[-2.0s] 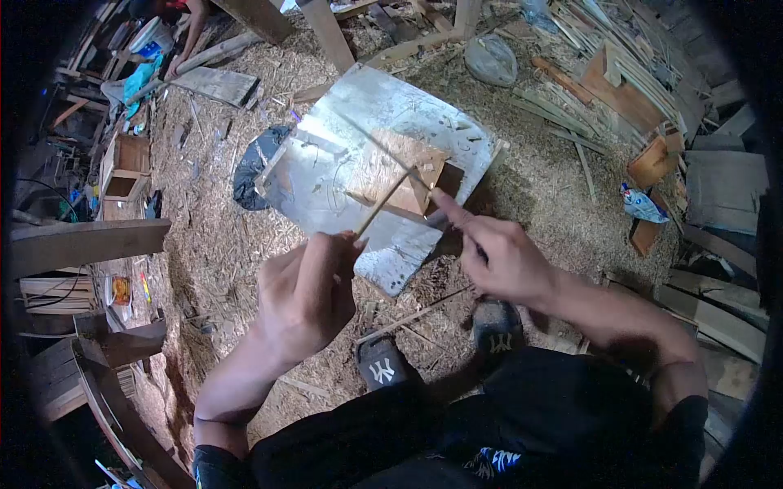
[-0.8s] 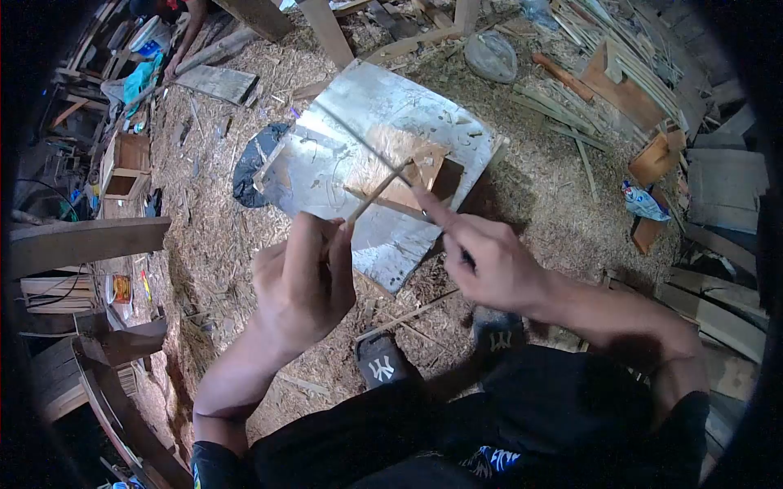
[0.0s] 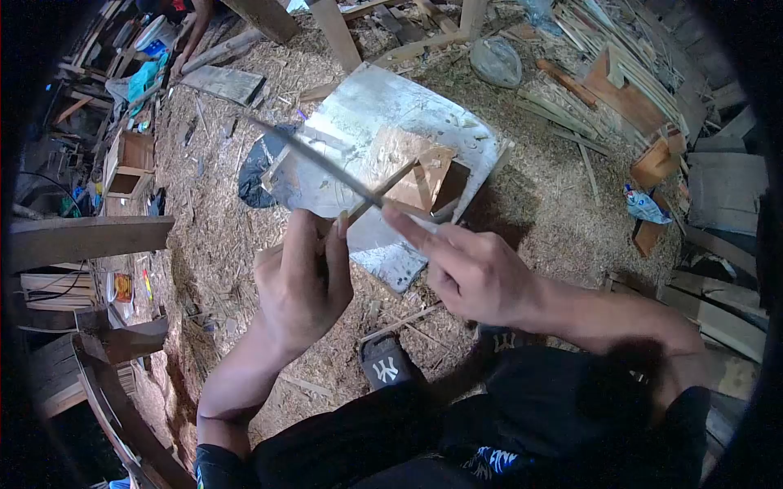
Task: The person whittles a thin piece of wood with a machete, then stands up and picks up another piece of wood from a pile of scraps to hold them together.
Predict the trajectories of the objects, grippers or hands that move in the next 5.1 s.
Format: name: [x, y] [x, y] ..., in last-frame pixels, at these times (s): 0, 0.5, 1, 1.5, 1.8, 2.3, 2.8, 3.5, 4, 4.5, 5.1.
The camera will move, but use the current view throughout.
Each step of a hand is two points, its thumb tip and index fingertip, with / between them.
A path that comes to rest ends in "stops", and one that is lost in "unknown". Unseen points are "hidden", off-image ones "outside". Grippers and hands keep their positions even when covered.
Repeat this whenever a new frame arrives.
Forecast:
machete: [349, 182] [395, 154] [392, 162] [395, 167] [380, 168] [343, 169] [418, 157] [401, 146] [397, 156] [404, 154] [425, 151]
thin wooden strip: [369, 202] [374, 197] [374, 194] [371, 193] [372, 194] [377, 196] [374, 193] [352, 189] [341, 199] [347, 194] [347, 174]
left hand: [341, 219]/[332, 225] [348, 217]/[338, 223] [343, 210]/[330, 222] [344, 206]/[331, 218] [343, 206]/[332, 217] [354, 214]/[345, 220] [346, 207]/[334, 218] [296, 212]/[291, 219] [307, 222]/[299, 221] [307, 211]/[311, 206] [290, 148]/[301, 150]
right hand: [431, 257]/[398, 194] [460, 223]/[431, 163] [456, 240]/[431, 177] [466, 248]/[435, 193] [451, 246]/[417, 189] [447, 255]/[408, 203] [471, 230]/[445, 171] [469, 218]/[439, 165] [461, 226]/[432, 169] [464, 224]/[440, 166] [476, 216]/[451, 160]

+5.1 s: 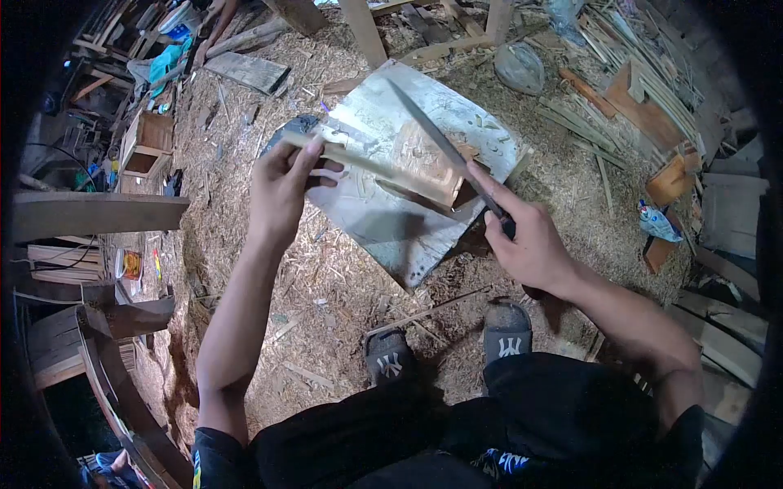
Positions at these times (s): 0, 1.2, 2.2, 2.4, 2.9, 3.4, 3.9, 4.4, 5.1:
machete: [448, 149] [482, 147] [490, 137] [490, 134] [445, 130] [420, 134] [415, 143] [421, 139] [436, 143]
thin wooden strip: [369, 166] [400, 165] [387, 157] [383, 148] [384, 148] [377, 158] [392, 149] [391, 144] [383, 161]
left hand: [316, 136]/[325, 139] [377, 197]/[379, 216] [341, 134]/[355, 132] [334, 119]/[350, 123] [358, 161]/[367, 140] [357, 162]/[355, 148] [358, 149]/[349, 148] [356, 136]/[353, 131] [351, 169]/[343, 161]
right hand: [493, 216]/[472, 160] [512, 201]/[501, 150] [520, 193]/[509, 141] [517, 195]/[505, 143] [493, 206]/[472, 136] [484, 216]/[454, 143] [470, 225]/[443, 151] [481, 219]/[457, 157] [495, 224]/[472, 167]

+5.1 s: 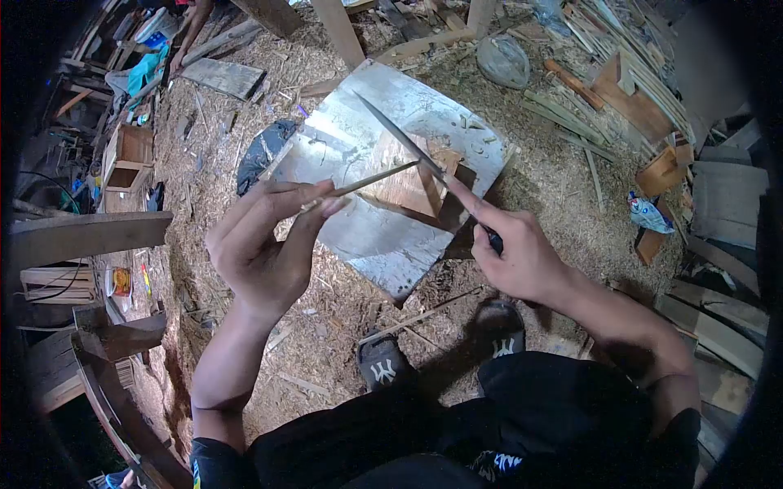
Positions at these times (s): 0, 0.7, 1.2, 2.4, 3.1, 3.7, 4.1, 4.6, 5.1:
machete: [418, 153] [362, 180] [376, 147] [387, 138] [413, 154] [421, 155] [418, 161] [384, 169] [379, 181]
thin wooden strip: [360, 185] [381, 195] [395, 174] [380, 159] [377, 166] [383, 169] [377, 166] [379, 184] [354, 212]
wooden block: [411, 176] [415, 159] [422, 155] [402, 178] stops
left hand: [326, 194]/[316, 188] [353, 223]/[355, 202] [363, 186]/[374, 172] [351, 156]/[357, 147] [364, 166]/[360, 155] [360, 174]/[353, 161] [348, 172]/[343, 156] [351, 202]/[340, 198] [350, 213]/[324, 208]
right hand: [484, 236]/[458, 176] [458, 268]/[412, 210] [468, 243]/[438, 173] [483, 245]/[445, 167] [488, 245]/[453, 175] [479, 236]/[457, 168] [480, 246]/[461, 179] [469, 253]/[439, 195] [460, 265]/[426, 201]

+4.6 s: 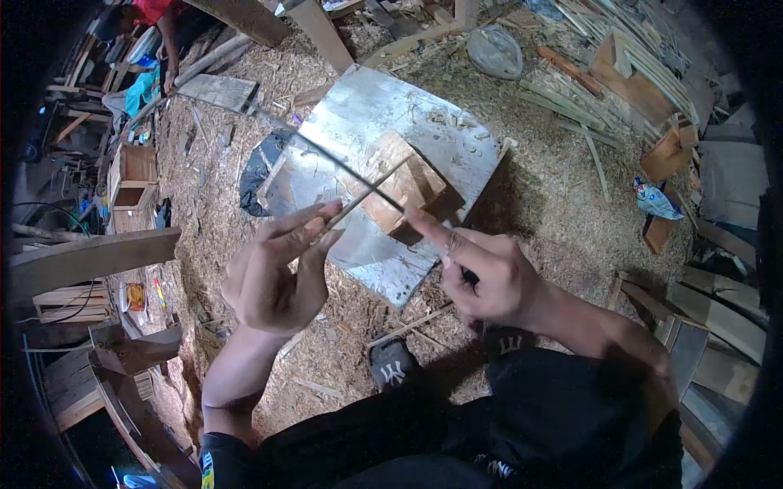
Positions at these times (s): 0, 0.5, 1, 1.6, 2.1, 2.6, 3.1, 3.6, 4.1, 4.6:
machete: [365, 183] [362, 195] [387, 177] [402, 181] [411, 182] [410, 180] [432, 175] [450, 163] [462, 160] [459, 162]
thin wooden strip: [356, 202] [325, 238] [344, 218] [337, 225] [339, 240] [324, 231] [347, 206] [360, 192] [380, 179] [281, 135]
left hand: [330, 222]/[317, 220] [323, 238]/[295, 237] [318, 233]/[295, 239] [303, 250]/[280, 249] [297, 298]/[293, 294] [281, 277]/[268, 267] [298, 246]/[288, 243] [327, 212]/[308, 205] [371, 185]/[365, 175] [276, 112]/[283, 108]
right hand: [459, 261]/[420, 206] [451, 273]/[409, 213] [449, 265]/[423, 191] [464, 261]/[431, 202] [465, 251]/[440, 192] [464, 250]/[443, 195] [477, 243]/[460, 190] [490, 236]/[477, 182] [498, 231]/[488, 178] [495, 232]/[485, 179]

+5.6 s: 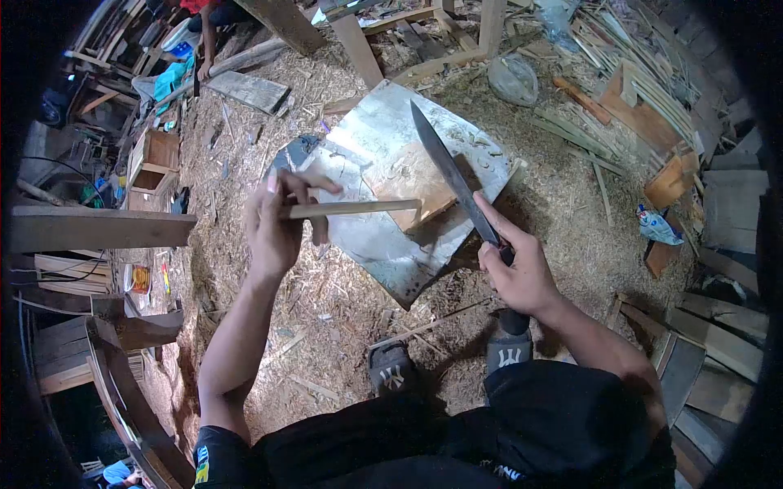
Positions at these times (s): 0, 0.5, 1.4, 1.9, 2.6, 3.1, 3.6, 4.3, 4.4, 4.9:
machete: [458, 183] [435, 186] [424, 164] [408, 179] [415, 162] [414, 179] [415, 171] [414, 176] [415, 170] [420, 182]
thin wooden strip: [350, 208] [385, 218] [383, 211] [380, 211] [381, 211] [384, 211] [382, 210] [383, 212] [381, 211] [374, 213]
left hand: [264, 170]/[298, 204] [375, 246]/[370, 253] [363, 210]/[343, 255] [364, 198]/[346, 248] [366, 194]/[348, 248] [370, 198]/[347, 247] [367, 200]/[349, 248] [367, 200]/[352, 249] [370, 195]/[351, 246] [366, 192]/[352, 247]
right hand: [489, 246]/[480, 198] [479, 250]/[462, 196] [478, 235]/[461, 179] [470, 238]/[449, 188] [473, 239]/[451, 191] [473, 230]/[449, 189] [470, 232]/[447, 181] [470, 234]/[447, 188] [470, 236]/[449, 186] [477, 236]/[446, 198]

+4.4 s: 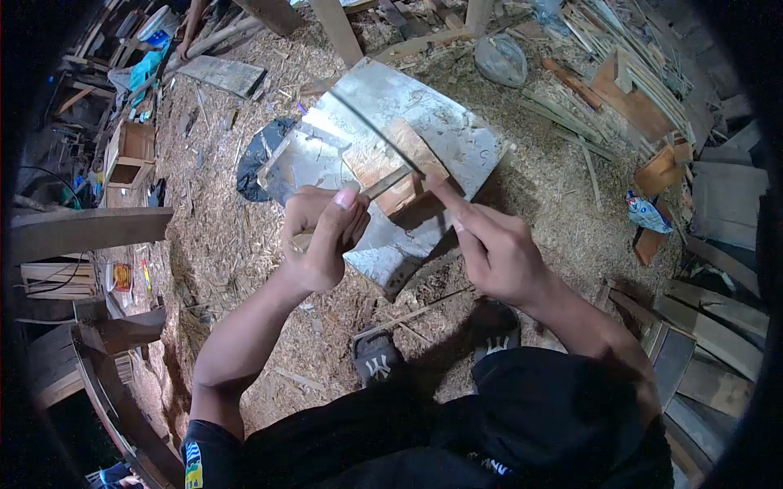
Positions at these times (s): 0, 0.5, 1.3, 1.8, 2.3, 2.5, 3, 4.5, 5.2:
machete: [399, 153] [404, 165] [408, 153] [416, 148] [402, 167] [398, 160] [397, 162] [398, 156] [384, 155]
left hand: [348, 183]/[328, 239] [344, 179]/[329, 240] [356, 210]/[325, 246] [362, 220]/[326, 245] [371, 237]/[338, 255] [372, 235]/[335, 253] [368, 228]/[330, 244] [359, 207]/[326, 233] [362, 206]/[330, 229]
right hand: [460, 225]/[437, 170] [466, 223]/[433, 182] [471, 210]/[448, 165] [476, 210]/[448, 168] [467, 221]/[436, 181] [467, 223]/[435, 178] [470, 214]/[437, 171] [470, 211]/[437, 163] [467, 222]/[434, 180]

